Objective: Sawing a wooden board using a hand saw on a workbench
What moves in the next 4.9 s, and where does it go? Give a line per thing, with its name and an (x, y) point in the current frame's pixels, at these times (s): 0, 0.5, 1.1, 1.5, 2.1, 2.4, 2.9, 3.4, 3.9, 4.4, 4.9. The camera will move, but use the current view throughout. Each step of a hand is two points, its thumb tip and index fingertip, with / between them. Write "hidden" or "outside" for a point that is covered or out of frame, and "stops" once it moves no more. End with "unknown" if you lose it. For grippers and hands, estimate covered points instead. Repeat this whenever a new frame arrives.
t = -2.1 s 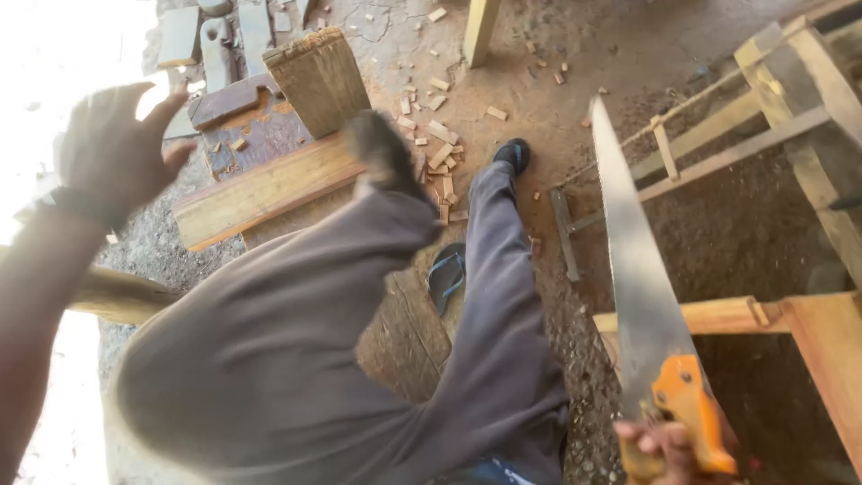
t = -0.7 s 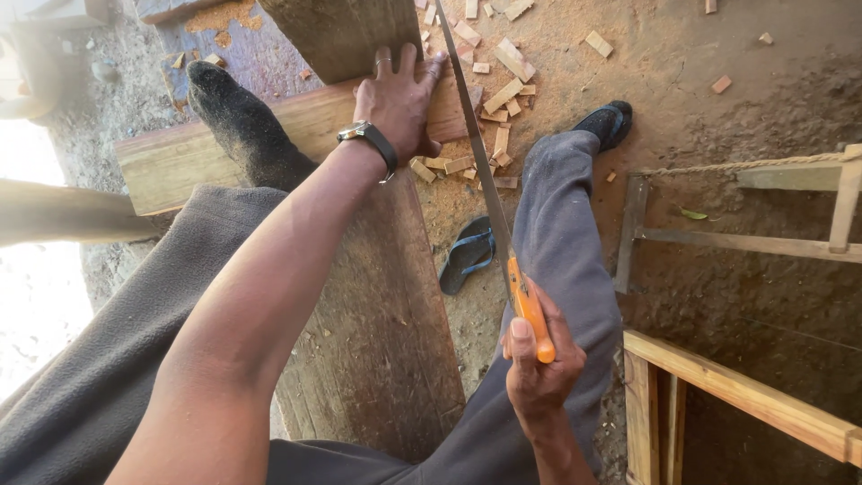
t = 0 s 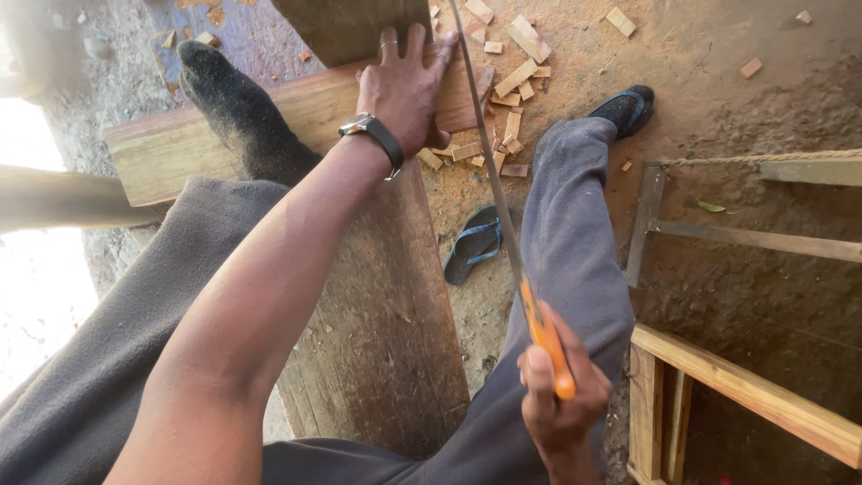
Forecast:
hand saw with orange handle: (498, 195) (489, 158) (489, 136) (503, 218) (478, 98) (480, 117) (501, 194) (499, 194) (465, 57) (542, 274) (646, 171)
left hand: (446, 149)/(450, 28) (443, 148)/(449, 29) (441, 146)/(452, 28) (442, 145)/(450, 30) (403, 147)/(406, 77) (403, 148)/(411, 71) (416, 147)/(406, 66) (410, 141)/(406, 61) (407, 148)/(407, 67) (419, 143)/(414, 67) (454, 139)/(442, 51)
right hand: (544, 351)/(546, 312) (514, 273)/(518, 240) (518, 234)/(519, 204) (553, 384)/(552, 346) (521, 213)/(519, 187) (511, 230)/(514, 202) (551, 355)/(550, 317) (545, 358)/(543, 315) (501, 185)/(500, 156) (606, 398)/(589, 355) (648, 406)/(674, 326)

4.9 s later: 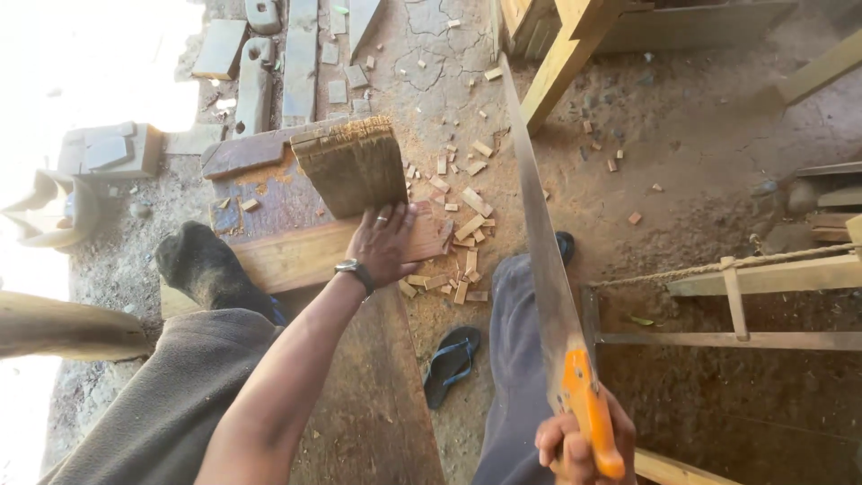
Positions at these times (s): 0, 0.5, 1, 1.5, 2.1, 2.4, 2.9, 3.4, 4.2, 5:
hand saw with orange handle: (548, 269) (454, 244) (457, 261) (451, 252) (467, 287) (444, 224) (454, 265) (457, 270) (461, 285) (454, 266)
right hand: (584, 438)/(595, 380) (491, 336)/(488, 313) (506, 354)/(500, 325) (497, 350)/(492, 324) (535, 404)/(525, 376) (491, 285)/(478, 273) (514, 368)/(507, 345) (518, 380)/(513, 358) (526, 401)/(517, 377) (509, 378)/(507, 354)

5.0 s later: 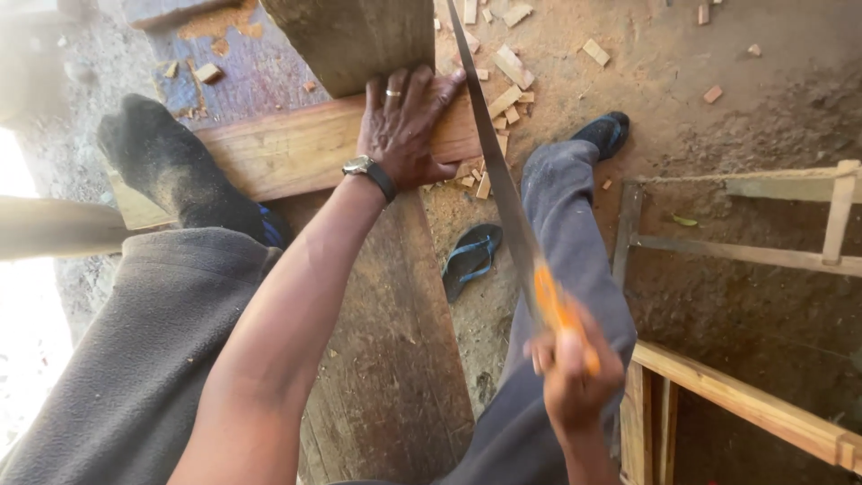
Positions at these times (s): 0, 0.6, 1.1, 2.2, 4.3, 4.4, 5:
hand saw with orange handle: (502, 182) (484, 115) (510, 219) (489, 110) (504, 181) (494, 122) (498, 172)
left hand: (459, 172)/(460, 72) (444, 165)/(445, 96) (432, 158)/(446, 95) (439, 166)/(446, 97) (431, 166)/(442, 94) (434, 160)/(446, 93) (435, 155)/(447, 89)
right hand: (568, 334)/(562, 297) (529, 238)/(518, 210) (573, 366)/(563, 335) (529, 220)/(522, 195) (523, 289)/(525, 254) (519, 225)/(514, 200) (554, 315)/(554, 287)

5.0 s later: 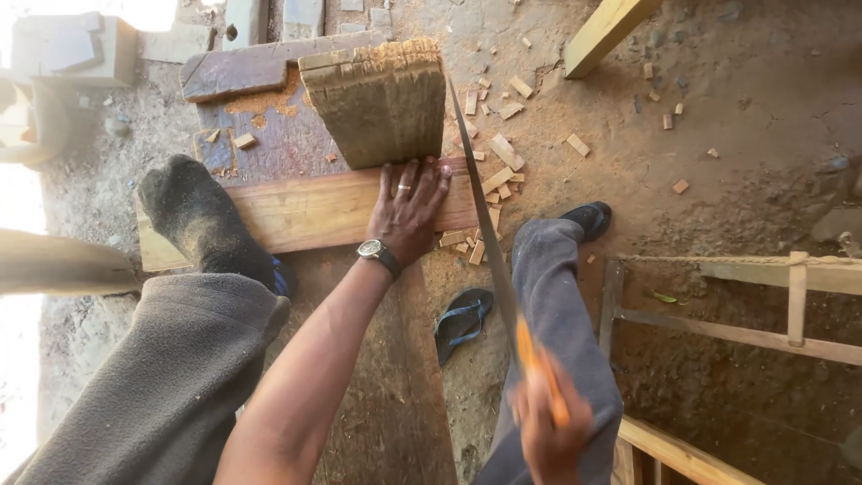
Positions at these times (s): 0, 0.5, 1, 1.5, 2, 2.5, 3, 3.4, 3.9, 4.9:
hand saw with orange handle: (490, 242) (506, 325) (482, 199) (482, 178) (513, 320) (486, 207) (481, 168) (510, 329) (490, 226) (505, 306)
right hand: (539, 379)/(539, 351) (553, 453)/(541, 416) (508, 304)/(507, 279) (526, 290)/(522, 269) (561, 464)/(553, 426) (517, 318)/(514, 296) (520, 269)/(511, 252) (560, 476)/(545, 437) (520, 343)/(516, 321) (549, 432)/(541, 399)

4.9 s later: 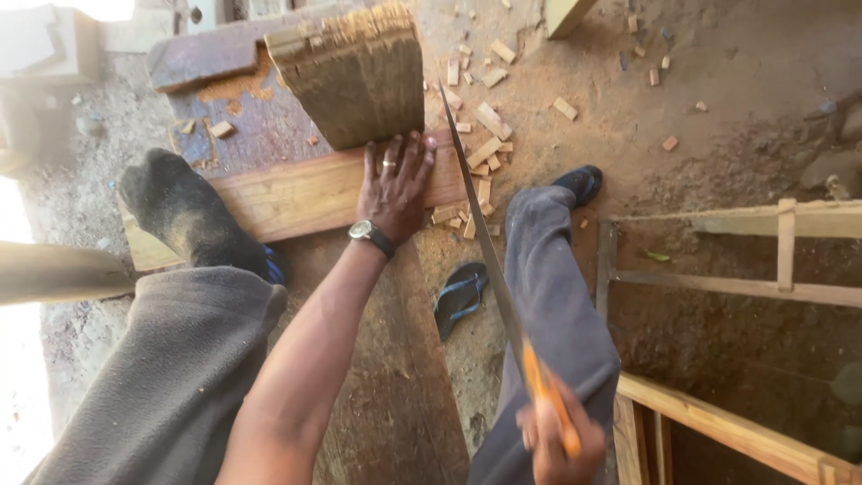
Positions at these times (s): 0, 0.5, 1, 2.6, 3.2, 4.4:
hand saw with orange handle: (496, 276) (495, 288) (471, 183) hidden (503, 310) (490, 250)
right hand: (545, 393)/(536, 363) (543, 414)/(536, 378) (503, 284)/(503, 255) unknown

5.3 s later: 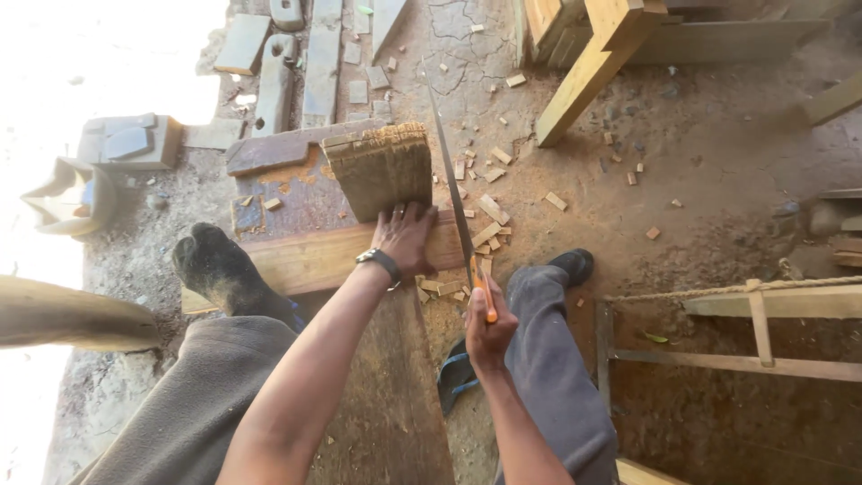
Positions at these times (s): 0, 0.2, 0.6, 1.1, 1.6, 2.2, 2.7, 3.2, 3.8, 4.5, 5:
hand saw with orange handle: (458, 209) (480, 221) (547, 246) (510, 255) (502, 303) (493, 304) (483, 306) (494, 368) (484, 297) (462, 260) (486, 358)
wooden board with slotted edge: (321, 259) (315, 261) (317, 287) (289, 256) (299, 256) (298, 257) (298, 255) (300, 251) (296, 250) (297, 259) (300, 251)
left hand: (432, 280)/(435, 212) (430, 280)/(431, 215) (419, 279)/(445, 254) (406, 255)/(414, 201) (421, 255)/(429, 191) (419, 255)/(438, 194) (419, 255)/(438, 193) (408, 250)/(436, 192) (412, 261)/(429, 193) (401, 263)/(406, 196) (401, 261)/(399, 197)
right hand: (481, 291)/(480, 274) (496, 320)/(498, 294) (555, 387)/(552, 357) (535, 389)/(532, 361) (532, 424)/(532, 390) (527, 430)/(524, 394) (519, 430)/(517, 394) (532, 482)/(530, 451) (502, 400)/(503, 367) (479, 324)/(479, 303) (537, 474)/(523, 438)

